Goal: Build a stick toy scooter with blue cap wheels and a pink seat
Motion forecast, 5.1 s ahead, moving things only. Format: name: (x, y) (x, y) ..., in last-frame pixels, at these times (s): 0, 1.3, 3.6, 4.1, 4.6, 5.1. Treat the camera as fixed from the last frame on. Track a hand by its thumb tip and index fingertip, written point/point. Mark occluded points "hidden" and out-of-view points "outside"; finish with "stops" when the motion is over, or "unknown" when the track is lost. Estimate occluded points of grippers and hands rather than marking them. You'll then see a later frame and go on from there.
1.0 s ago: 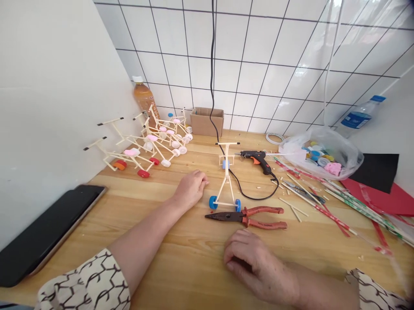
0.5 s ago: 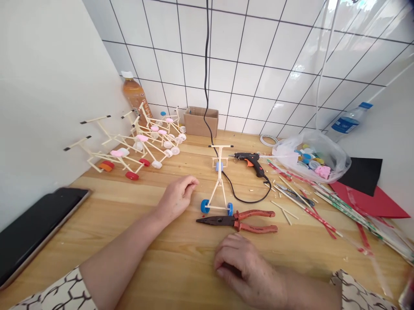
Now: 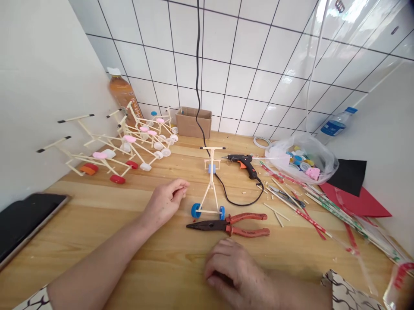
left hand: (185, 189)/(189, 188) (183, 188)/(190, 188) (192, 192)/(195, 194) (197, 224)/(200, 202) (195, 219)/(201, 207) (195, 219)/(201, 209)

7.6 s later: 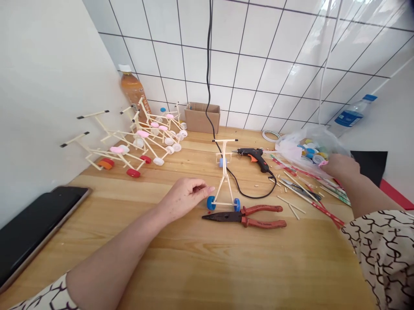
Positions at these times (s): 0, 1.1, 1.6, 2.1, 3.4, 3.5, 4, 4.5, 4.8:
large pink clay lump: hidden (237, 226) (237, 226) (232, 222) (232, 229) (233, 226) (239, 231) stops
left hand: (215, 189)/(208, 199) (248, 240)/(238, 220) (237, 219)/(238, 225) (240, 224)/(240, 217) (234, 222)/(241, 219) (235, 221)/(243, 214) (243, 239)/(245, 228) (240, 240)/(248, 234) (237, 241)/(243, 241)

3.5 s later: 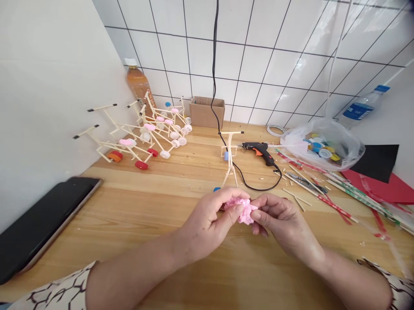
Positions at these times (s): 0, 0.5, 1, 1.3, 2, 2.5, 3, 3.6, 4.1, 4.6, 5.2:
large pink clay lump: (243, 210) (249, 215) (248, 216) (247, 217) (248, 216) (249, 216) (248, 217) (249, 215) (247, 217) (248, 215) (248, 207)
left hand: (243, 208)/(250, 202) (251, 225)/(253, 215) (248, 226)/(256, 220) (245, 227)/(251, 227) (245, 224)/(252, 222) (245, 219)/(250, 218) (242, 220)/(249, 225) (251, 226)/(254, 216) (242, 222)/(246, 227) (249, 221)/(250, 217) (242, 210)/(248, 207)
right hand: (250, 213)/(249, 214) (251, 219)/(251, 223) (252, 226)/(250, 232) (252, 230)/(250, 236) (251, 226)/(249, 228) (250, 230)/(248, 209) (250, 223)/(245, 214) (256, 215)/(255, 211) (251, 221)/(252, 219) (253, 219)/(254, 217) (259, 201)/(257, 201)

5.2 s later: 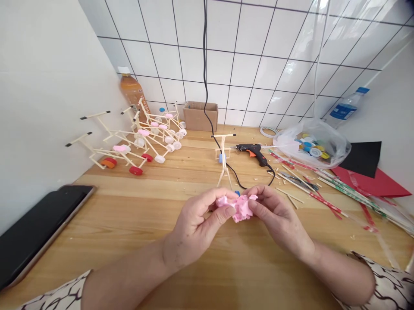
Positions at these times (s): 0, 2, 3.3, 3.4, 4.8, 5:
large pink clay lump: (240, 207) (321, 140) (248, 228) (247, 231) (295, 152) (326, 142)
left hand: (233, 209)/(240, 206) (233, 201)/(240, 218) (246, 215)/(242, 243) (248, 220)/(244, 246) (236, 208)/(243, 206) (236, 208)/(244, 212)
right hand: (251, 200)/(249, 200) (324, 140)/(322, 139) (252, 233)/(254, 226) (251, 235)/(251, 219) (296, 156)/(300, 153) (323, 146)/(326, 141)

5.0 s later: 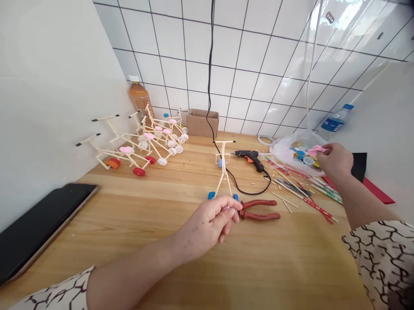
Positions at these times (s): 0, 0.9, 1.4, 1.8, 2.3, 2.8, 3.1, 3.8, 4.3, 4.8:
large pink clay lump: (316, 151) (318, 164) stops
small pink clay piece: (226, 209) (233, 214) (238, 218) (235, 215) (238, 215) (239, 191) (239, 176) (241, 136) (239, 147) (238, 150)
left hand: (234, 208)/(242, 213) (241, 225)/(253, 199) (240, 221)/(247, 211) (236, 218)/(236, 222) (241, 219)/(245, 208) (241, 221)/(235, 223) (240, 217)/(239, 206) (246, 138)/(244, 149) (244, 152)/(241, 147) (245, 151)/(241, 152)
right hand: (314, 154)/(316, 150) (236, 216)/(235, 229) (240, 210)/(240, 228) (236, 212)/(236, 231) (238, 207)/(236, 225) (235, 213)/(234, 224) (236, 206)/(232, 216) (245, 122)/(239, 149) (240, 138)/(240, 154) (246, 134)/(241, 158)

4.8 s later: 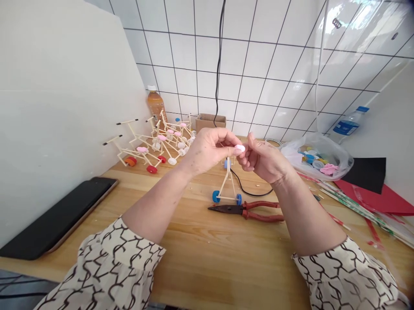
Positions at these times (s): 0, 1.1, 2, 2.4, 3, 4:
right hand: (247, 134)/(243, 157) (242, 137)/(242, 154) (240, 139)/(240, 159) (239, 141)/(241, 157) (237, 144)/(238, 157) (241, 141)/(246, 152)

